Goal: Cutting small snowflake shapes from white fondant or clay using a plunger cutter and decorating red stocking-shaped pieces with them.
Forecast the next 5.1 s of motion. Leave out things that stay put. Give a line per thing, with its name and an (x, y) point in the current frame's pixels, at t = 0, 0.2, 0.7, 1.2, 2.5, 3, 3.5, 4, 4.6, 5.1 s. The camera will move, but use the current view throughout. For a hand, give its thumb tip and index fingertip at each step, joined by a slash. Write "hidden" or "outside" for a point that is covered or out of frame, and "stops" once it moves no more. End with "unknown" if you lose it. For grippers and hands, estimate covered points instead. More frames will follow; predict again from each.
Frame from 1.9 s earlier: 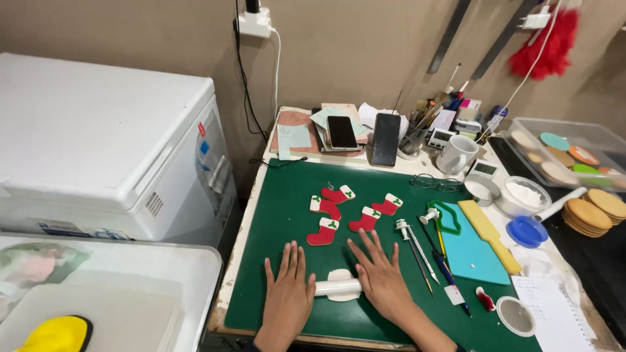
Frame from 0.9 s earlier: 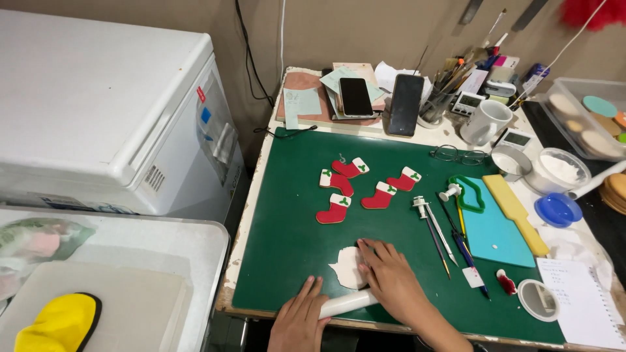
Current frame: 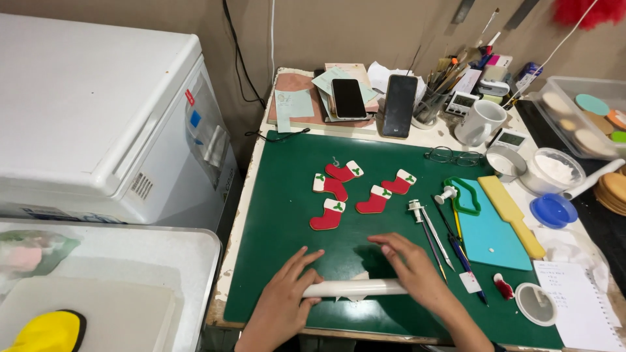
white rolling pin: (352, 288) (342, 302) (343, 287) (345, 278) (346, 289) (350, 315) (345, 309) (339, 292) (339, 287) (343, 324)
white fondant sheet: (356, 286) (350, 286) (353, 280) (353, 276) (349, 280) (349, 287) (346, 293) (349, 290) (350, 296) (342, 295)
left hand: (316, 298)/(319, 288) (344, 315)/(323, 264) (326, 279)/(320, 242) (321, 262)/(318, 228) (328, 282)/(323, 246) (340, 333)/(333, 314) (315, 324)/(323, 304) (323, 275)/(315, 239) (314, 272)/(311, 234) (332, 343)/(329, 323)
right hand: (383, 247)/(367, 240) (361, 272)/(355, 242) (362, 253)/(357, 223) (364, 234)/(359, 206) (359, 255)/(353, 227) (361, 279)/(355, 273) (361, 276)/(350, 263) (353, 246)/(346, 221) (355, 241)/(349, 221) (341, 287)/(341, 284)

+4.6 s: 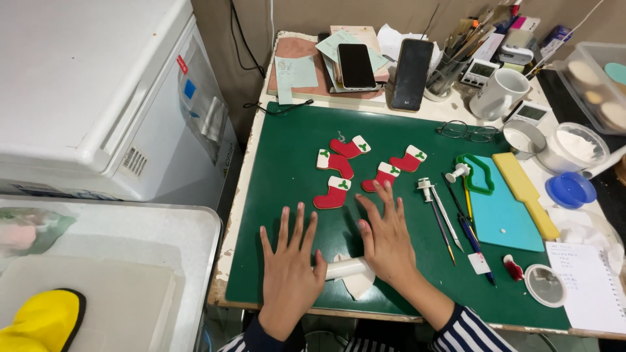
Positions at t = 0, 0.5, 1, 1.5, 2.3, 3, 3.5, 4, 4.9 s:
white rolling pin: (344, 268) (347, 303) (360, 309) (357, 289) (360, 293) (362, 300) (340, 306) (312, 315) (356, 267)
white fondant sheet: (355, 277) (347, 274) (378, 286) (370, 286) (369, 284) (368, 280) (364, 262) (361, 247) (362, 269)
left hand: (318, 251)/(315, 212) (336, 322)/(332, 302) (326, 326)/(333, 307) (350, 282)/(336, 240) (345, 284)/(339, 243) (357, 306)/(342, 278) unknown
right hand: (362, 220)/(356, 198) (346, 267)/(346, 264) (408, 267)/(384, 273) (376, 258)/(366, 227) (378, 264)/(367, 237) (375, 273)/(361, 252) unknown

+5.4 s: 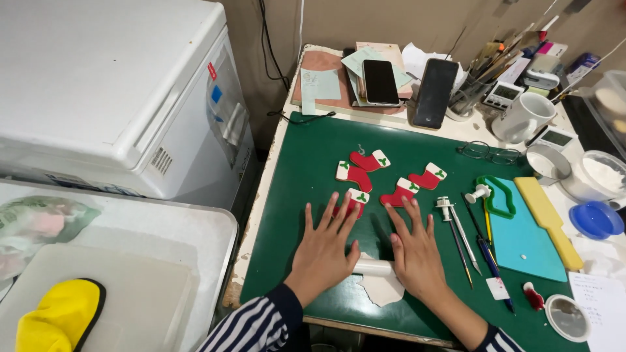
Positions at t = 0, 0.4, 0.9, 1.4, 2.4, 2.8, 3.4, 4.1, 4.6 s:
white rolling pin: (371, 267) (370, 280) (364, 300) (367, 258) (367, 297) (376, 323) (385, 284) (383, 299) (380, 326)
left hand: (359, 242)/(358, 203) (353, 263)/(352, 228) (356, 295)/(350, 256) (352, 225)/(360, 186) (366, 303)/(359, 263) (373, 324)/(379, 309) (372, 259)/(378, 233) (362, 299)/(349, 266) (363, 323)/(371, 304)
right hand: (393, 234)/(386, 207) (388, 263)/(389, 230) (397, 288)/(391, 258) (391, 227)/(383, 200) (403, 284)/(403, 249) (419, 318)/(418, 282) (426, 283)/(407, 268) (421, 305)/(407, 284) (419, 340)/(413, 313)

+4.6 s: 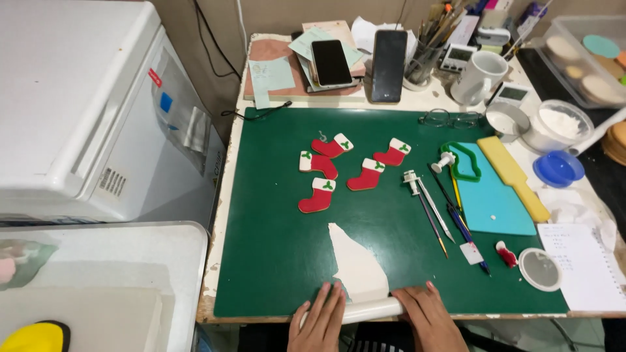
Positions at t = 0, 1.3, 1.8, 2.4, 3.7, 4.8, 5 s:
white rolling pin: (360, 312) (420, 232) (442, 244) stops
white snowflake plunger cutter: (443, 162) (443, 162) (449, 156) (439, 158) (355, 248) stops
left hand: (338, 315)/(345, 294) (350, 203)/(359, 198) (310, 174)/(326, 167) (301, 167)/(316, 158) (331, 196)/(347, 188) (347, 249)/(374, 199) (345, 249)/(373, 196)
right hand: (403, 318)/(393, 293) (435, 267)/(437, 239) (431, 174)/(428, 159) (443, 162)/(438, 159) (344, 252)/(340, 247) (340, 255)/(343, 253) (340, 256)/(343, 253)

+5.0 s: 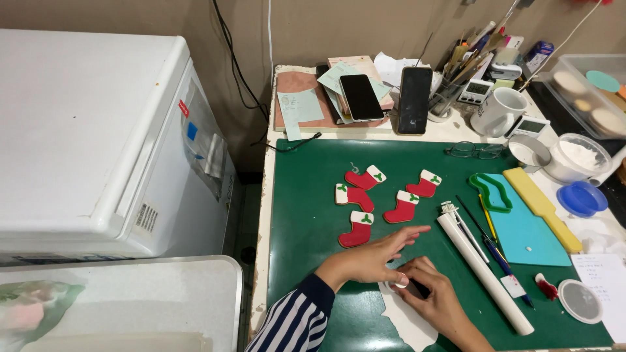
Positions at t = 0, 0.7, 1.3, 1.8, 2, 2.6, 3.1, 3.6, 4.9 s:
white snowflake plunger cutter: (400, 282) (398, 280) (398, 280) (398, 281) (399, 281) (399, 277) (430, 257) (432, 254) (433, 251)
left hand: (406, 283)/(430, 229) (403, 281)/(429, 234) (400, 283)/(432, 232) (396, 230)/(403, 220) (394, 226)/(400, 219) (392, 224)/(401, 220) (395, 229)/(403, 224) (429, 264)/(440, 241) (428, 269)/(442, 237)
right hand: (393, 287)/(394, 284) (393, 286)/(393, 283) (394, 286)/(393, 284) (393, 286)/(390, 280) (395, 286)/(392, 280) (396, 283)/(392, 278) (435, 257)/(428, 245) (441, 253)/(429, 241) (434, 258)/(426, 248)

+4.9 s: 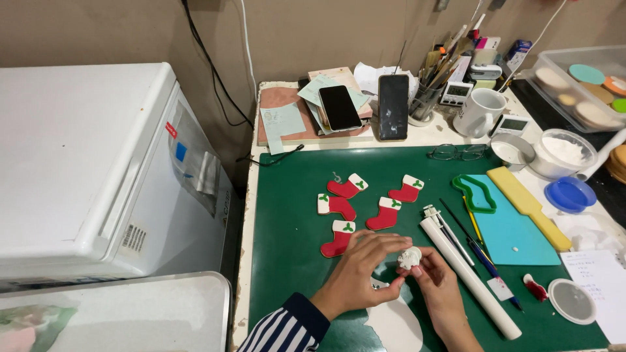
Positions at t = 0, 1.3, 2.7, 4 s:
white snowflake plunger cutter: (410, 258) (421, 259) (429, 254) (431, 267)
small white fondant snowflake: (408, 259) (408, 259) (403, 263) (391, 223)
left hand: (400, 277)/(410, 245) (404, 267)/(404, 252) (402, 263)/(398, 261) (355, 221)/(388, 225)
right hand: (413, 265)/(407, 255) (414, 271)/(437, 250) (421, 264)/(442, 244) (462, 256)/(461, 256)

